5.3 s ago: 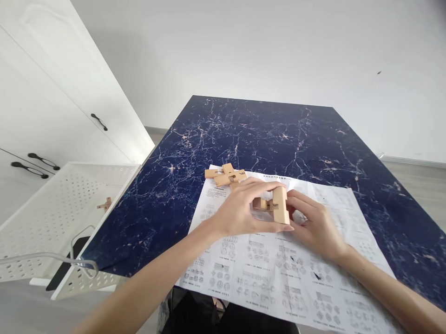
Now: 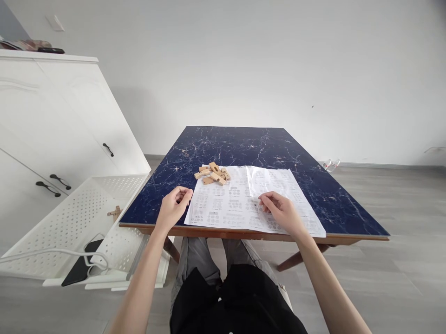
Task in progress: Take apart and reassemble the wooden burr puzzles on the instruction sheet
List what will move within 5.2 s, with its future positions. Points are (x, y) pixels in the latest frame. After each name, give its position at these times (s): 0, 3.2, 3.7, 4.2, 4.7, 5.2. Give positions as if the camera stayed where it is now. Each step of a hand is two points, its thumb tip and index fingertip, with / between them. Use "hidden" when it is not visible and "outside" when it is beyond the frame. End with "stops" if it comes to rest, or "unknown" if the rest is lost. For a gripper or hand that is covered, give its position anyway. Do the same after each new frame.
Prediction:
left hand: (194, 191)/(191, 196) (225, 208)/(234, 204) (242, 236)/(256, 240) unknown

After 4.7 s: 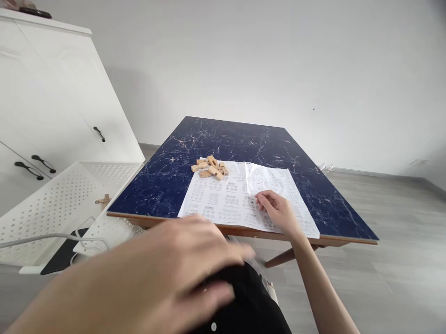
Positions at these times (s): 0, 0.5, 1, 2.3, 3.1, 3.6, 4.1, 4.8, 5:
pale slotted wooden puzzle piece: (215, 173) (215, 173) (215, 173) (221, 176) (247, 190) (251, 193) (248, 190) (243, 195) (242, 195)
pale notched wooden puzzle piece: (201, 162) (202, 165) (203, 165) (198, 165) (232, 187) (237, 194) (238, 192) (232, 194) (232, 194)
left hand: (215, 294)/(250, 261) (203, 170)/(204, 167) (207, 174)/(207, 171) (192, 171)/(196, 166) (228, 190)/(225, 184) (231, 192)/(231, 199) (233, 193)/(233, 203) (237, 200)/(235, 202) (237, 199)/(236, 197)
right hand: (257, 195)/(255, 201) (258, 194)/(255, 201) (253, 195)/(250, 201) (226, 181)/(225, 182) (246, 196)/(240, 193) (250, 201)/(243, 197) (252, 198)/(245, 194) (245, 198)/(240, 199) (245, 198)/(241, 199)

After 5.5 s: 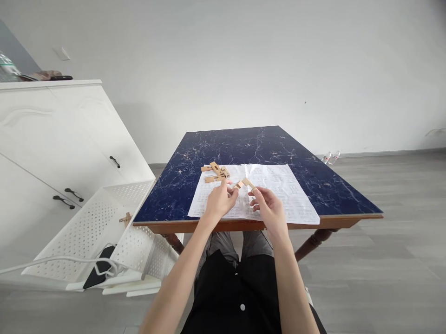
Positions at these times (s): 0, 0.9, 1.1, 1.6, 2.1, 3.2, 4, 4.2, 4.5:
pale slotted wooden puzzle piece: (249, 185) (250, 185) (250, 185) (249, 187) (249, 192) (240, 195) (243, 198) (251, 193) (251, 192)
pale notched wooden puzzle piece: (237, 186) (237, 181) (238, 186) (240, 199) (238, 199) (232, 201) (238, 198) (235, 200) (232, 196)
pale notched wooden puzzle piece with black marking: (224, 173) (231, 176) (232, 176) (232, 189) (228, 194) (230, 196) (245, 192) stops
left hand: (238, 189)/(234, 185) (231, 175)/(234, 172) (233, 180)/(238, 173) (236, 196)/(234, 186) (230, 205)/(230, 190) (227, 204)/(229, 193) (241, 203)/(237, 186) (238, 203)/(232, 193) (233, 201)/(231, 199)
right hand: (255, 189)/(252, 190) (257, 189)/(253, 190) (257, 189)/(253, 190) (255, 190)/(254, 191) (253, 195)/(252, 193) (241, 200)/(238, 192) (252, 192)/(252, 197) (262, 188)/(261, 194) (262, 188)/(259, 193)

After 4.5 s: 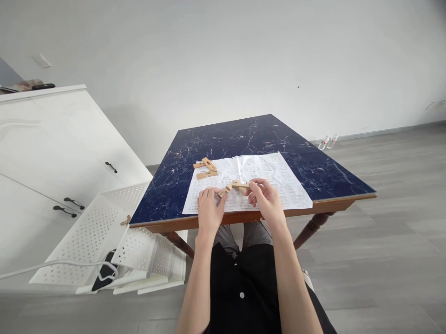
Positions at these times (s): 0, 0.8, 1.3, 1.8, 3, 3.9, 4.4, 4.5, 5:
pale slotted wooden puzzle piece: (240, 186) (232, 183) (235, 181) (239, 182) (234, 195) (234, 196) (235, 197) (235, 197) (235, 188)
pale notched wooden puzzle piece: (224, 191) (230, 188) (231, 189) (237, 191) (234, 206) (234, 208) (235, 209) (235, 209) (238, 204)
pale notched wooden puzzle piece with black marking: (235, 184) (238, 178) (224, 190) (244, 181) hidden hidden hidden hidden (232, 197)
left hand: (225, 196)/(222, 194) (235, 191)/(229, 191) (237, 193)/(231, 191) (243, 195)/(236, 195) (231, 189)/(233, 195) (231, 190)/(230, 199) (232, 191)/(231, 199) (232, 191)/(230, 198) (246, 209)/(237, 189)
right hand: (249, 181)/(249, 186) (239, 188)/(243, 189) (240, 186)/(242, 180) (246, 185)/(241, 180) (238, 187)/(236, 195) (237, 189)/(237, 195) (237, 189)/(237, 197) (236, 189)/(237, 197) (239, 186)/(239, 193)

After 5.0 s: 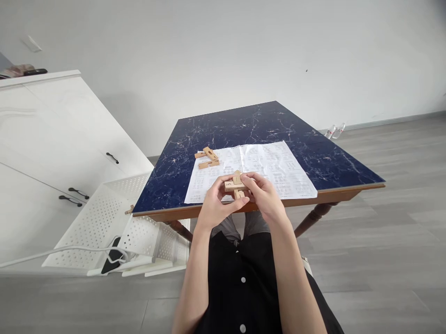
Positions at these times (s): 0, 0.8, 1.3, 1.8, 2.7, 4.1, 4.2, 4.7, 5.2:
pale slotted wooden puzzle piece: (237, 177) (237, 176) (236, 177) (246, 180) (244, 176) (243, 180) (242, 180) (232, 180) (231, 182)
pale notched wooden puzzle piece: (239, 193) (239, 194) (239, 194) (227, 183) (227, 183) (227, 183) (227, 184) (231, 187) (234, 192)
pale notched wooden puzzle piece with black marking: (233, 186) (233, 186) (233, 187) (227, 178) (224, 179) (224, 178) (224, 178) (226, 176) (229, 178)
left hand: (248, 198)/(239, 178) (248, 199)/(238, 182) (248, 199)/(238, 180) (237, 190)/(225, 174) (238, 189)/(224, 173) (238, 188)/(224, 173) (238, 188)/(224, 172) (241, 190)/(227, 172) (244, 194)/(232, 174)
right hand: (240, 175)/(240, 182) (240, 176)/(241, 183) (239, 175)/(240, 183) (250, 178)/(254, 176) (246, 176)/(248, 177) (241, 180)/(238, 180) (242, 179)/(237, 180) (240, 183)/(238, 183) (241, 185)/(235, 182)

